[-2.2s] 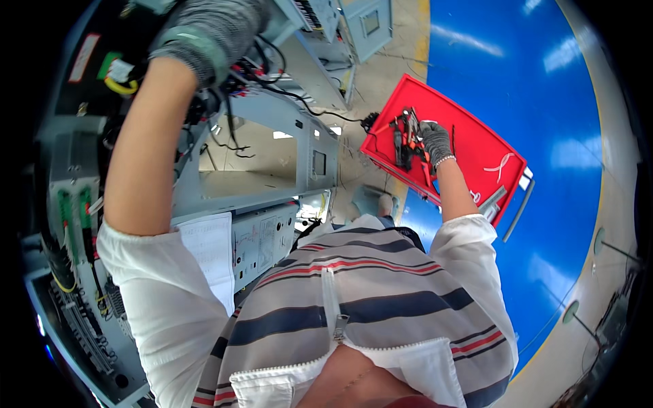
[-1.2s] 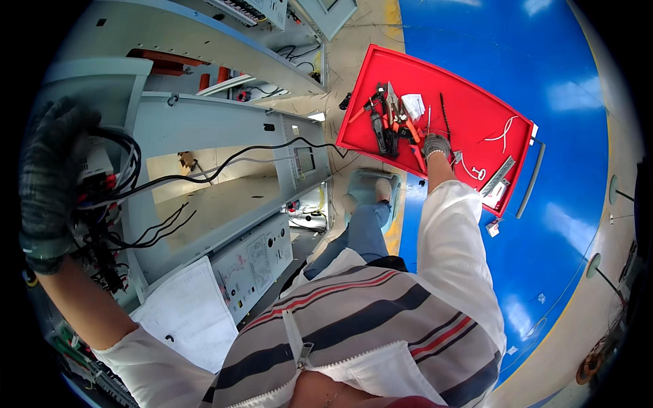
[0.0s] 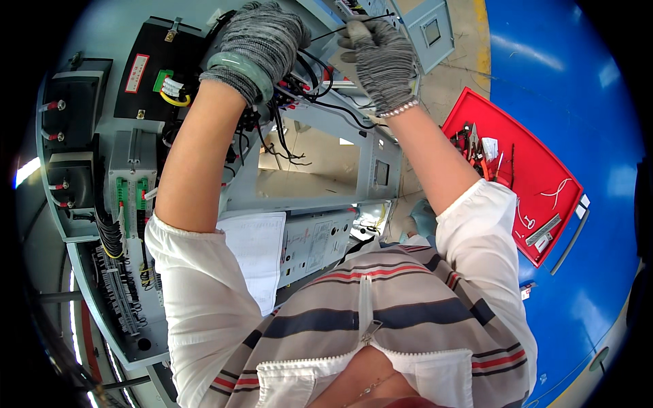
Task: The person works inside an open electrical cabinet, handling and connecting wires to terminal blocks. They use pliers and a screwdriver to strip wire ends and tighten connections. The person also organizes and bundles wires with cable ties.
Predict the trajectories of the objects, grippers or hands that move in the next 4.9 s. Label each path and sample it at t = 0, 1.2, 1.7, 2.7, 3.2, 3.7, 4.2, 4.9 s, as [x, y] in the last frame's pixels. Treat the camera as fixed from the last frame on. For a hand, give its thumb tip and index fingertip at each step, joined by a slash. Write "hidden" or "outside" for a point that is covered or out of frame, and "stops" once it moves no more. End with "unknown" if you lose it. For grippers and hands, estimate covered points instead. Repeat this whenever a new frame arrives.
black cable tie: [345, 28] [333, 35] [324, 29] [321, 24] [317, 22] [317, 36] [313, 37] [321, 32]
left hand: [286, 43]/[285, 46] [284, 44]/[290, 44] [291, 47]/[299, 42] [289, 45]/[288, 43] [297, 39]/[296, 35] [301, 46]/[307, 42] [295, 48]/[299, 40] [299, 41]/[298, 38]
right hand: [349, 26]/[345, 27] [327, 34]/[331, 35] [316, 52]/[316, 45] [306, 62]/[307, 46] [297, 54]/[302, 48] [292, 65]/[301, 46] [284, 68]/[287, 45] [293, 63]/[308, 36]

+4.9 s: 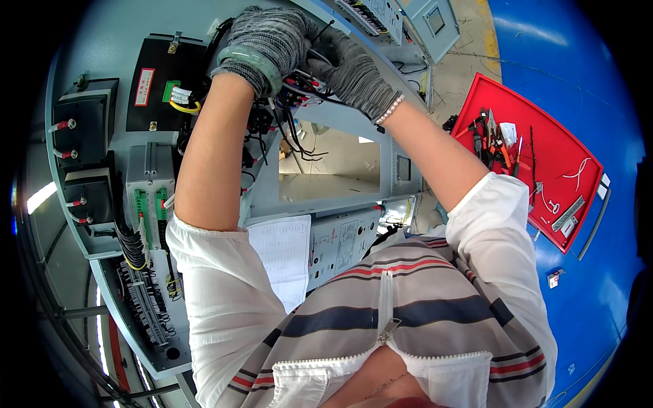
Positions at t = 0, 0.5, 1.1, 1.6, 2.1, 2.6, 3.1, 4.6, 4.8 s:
black cable tie: [321, 32] [316, 33] [318, 32] [312, 45] [312, 51] [311, 56] hidden hidden hidden
left hand: [302, 43]/[300, 41] [301, 47]/[297, 45] [302, 46]/[295, 45] [301, 49]/[296, 48] [303, 47]/[297, 46] [304, 46]/[298, 45] [308, 46]/[301, 44] [318, 54]/[300, 47] [317, 56]/[302, 50]
right hand: [299, 66]/[310, 37] [308, 69]/[308, 61] [305, 69]/[303, 62] [308, 71]/[309, 62] [313, 62]/[318, 61] [315, 61]/[317, 64] [314, 49]/[319, 54] [326, 22]/[327, 25] [326, 24]/[327, 26]

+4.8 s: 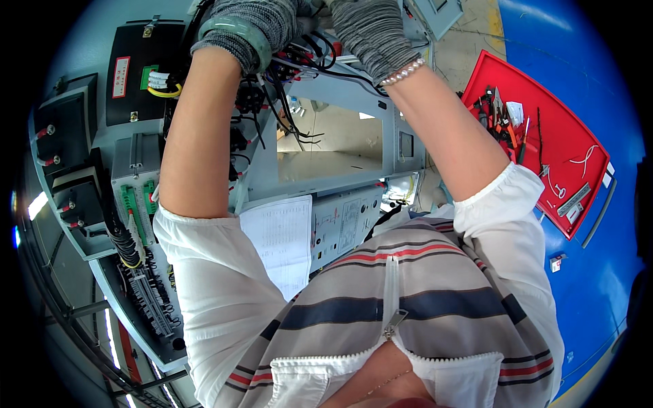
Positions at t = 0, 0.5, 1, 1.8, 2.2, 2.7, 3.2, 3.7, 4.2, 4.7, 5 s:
black cable tie: hidden hidden hidden hidden hidden hidden hidden hidden hidden [538, 148] [515, 119]
bundle of black wires: [316, 49] [308, 49] [300, 48] [299, 44] [289, 53] [282, 56] [275, 59] [269, 62] [278, 57] [288, 52] [295, 50]
left hand: [314, 26]/[297, 20] [288, 20]/[295, 18] [289, 23]/[294, 25] [285, 21]/[291, 19] [266, 23]/[278, 13] unknown
right hand: outside [325, 8]/[322, 9] [310, 20]/[318, 18] [329, 14]/[332, 12] [461, 146]/[462, 146] [526, 143]/[526, 143] [537, 135]/[539, 132] [544, 155]/[548, 158] [530, 167]/[535, 167] [532, 147]/[532, 150] [518, 107]/[516, 99]

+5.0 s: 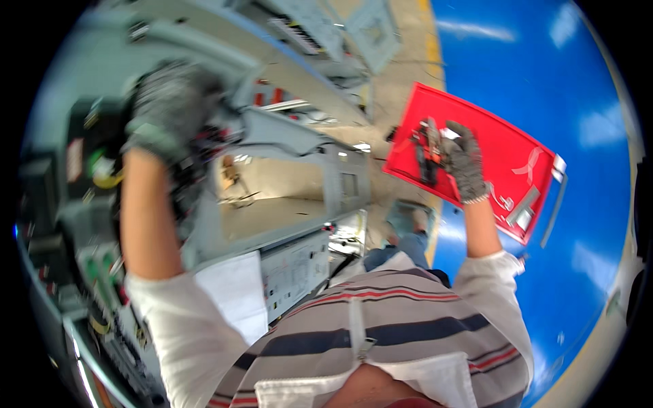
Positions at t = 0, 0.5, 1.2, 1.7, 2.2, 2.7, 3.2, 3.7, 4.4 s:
black cable tie: [445, 149] [246, 83] [216, 94] [200, 76] [209, 71] [213, 68] [204, 69] hidden hidden
bundle of black wires: [219, 128] [226, 124] [216, 125] [178, 101] [187, 90] [193, 84] [189, 89] [173, 105] [181, 103]
long black and gray cable pair: [286, 150] [286, 150] [286, 150] [273, 139] [284, 122] [287, 110] [170, 140] [228, 160] [289, 153]
left hand: [208, 95]/[212, 84] [208, 106]/[213, 86] [200, 107]/[188, 92] [224, 148]/[185, 129] [253, 184]/[226, 155] [305, 136]/[295, 116] [102, 151]/[96, 126] [126, 99]/[128, 85] [152, 83]/[155, 80]
right hand: [445, 139]/[442, 132] [270, 99]/[267, 92] [217, 109]/[216, 93] [205, 95]/[210, 89] [209, 92]/[223, 78] [214, 85]/[226, 71] [213, 86]/[225, 70] [189, 84]/[196, 79] [220, 84]/[226, 76]

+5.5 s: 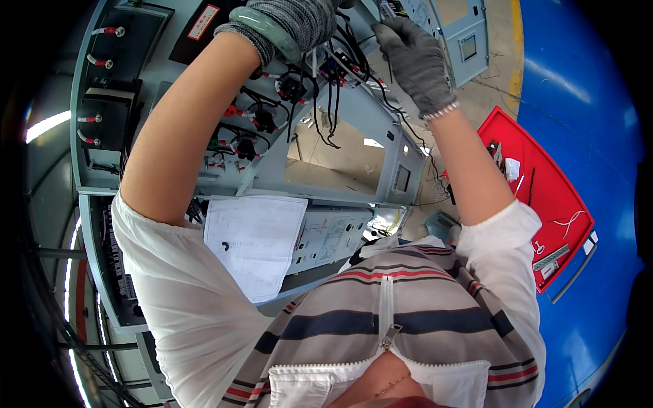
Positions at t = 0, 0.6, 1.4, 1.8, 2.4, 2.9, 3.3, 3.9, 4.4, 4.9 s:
bundle of black wires: [342, 36] [353, 63] [350, 48] [352, 48] [331, 32] [334, 30] [329, 27] [323, 22] [318, 18] [317, 15]
long black and gray cable pair: [386, 100] [387, 36] [406, 11] [406, 5] [389, 77] [362, 60] [353, 43] [373, 97] [320, 44] [277, 66]
left hand: [323, 10]/[335, 2] [355, 40]/[363, 30] [378, 28]/[398, 22] [383, 4]/[390, 11] [343, 6]/[351, 8] [323, 17]/[330, 10] [318, 9]/[319, 8] [320, 2]/[322, 2] [312, 62]/[309, 41] [236, 120]/[245, 83]
right hand: [371, 34]/[371, 31] [408, 65]/[405, 64] [437, 18]/[440, 19] [435, 13]/[443, 11] [354, 24]/[347, 27] [293, 101]/[293, 102] [372, 63]/[371, 57] [330, 31]/[337, 29] [337, 38]/[343, 32] [341, 33]/[344, 29]

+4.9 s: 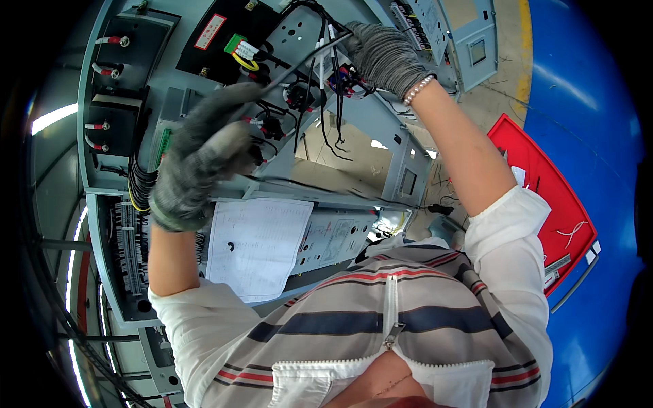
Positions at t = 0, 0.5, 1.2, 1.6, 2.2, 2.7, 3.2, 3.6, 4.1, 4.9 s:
bundle of black wires: [326, 20] [333, 18] [333, 16] [333, 17] [350, 34] [340, 38] [343, 38] [342, 25] [330, 26] [326, 23]
long black and gray cable pair: [286, 74] [260, 105] [257, 92] [272, 84] [362, 124] [367, 116] [363, 116] stops
left hand: [244, 134]/[254, 94] [213, 156]/[218, 142] [247, 121]/[253, 119] [270, 109]/[260, 83] [304, 67]/[313, 38] [330, 14]/[327, 7] [315, 19]/[314, 16] outside [316, 5]/[314, 5] [312, 3]/[315, 3]
right hand: [351, 39]/[354, 35] [348, 28]/[345, 18] [318, 9]/outside [321, 1]/outside outside outside outside [382, 37]/[375, 49] [367, 38]/[373, 37] [337, 19]/[344, 12]

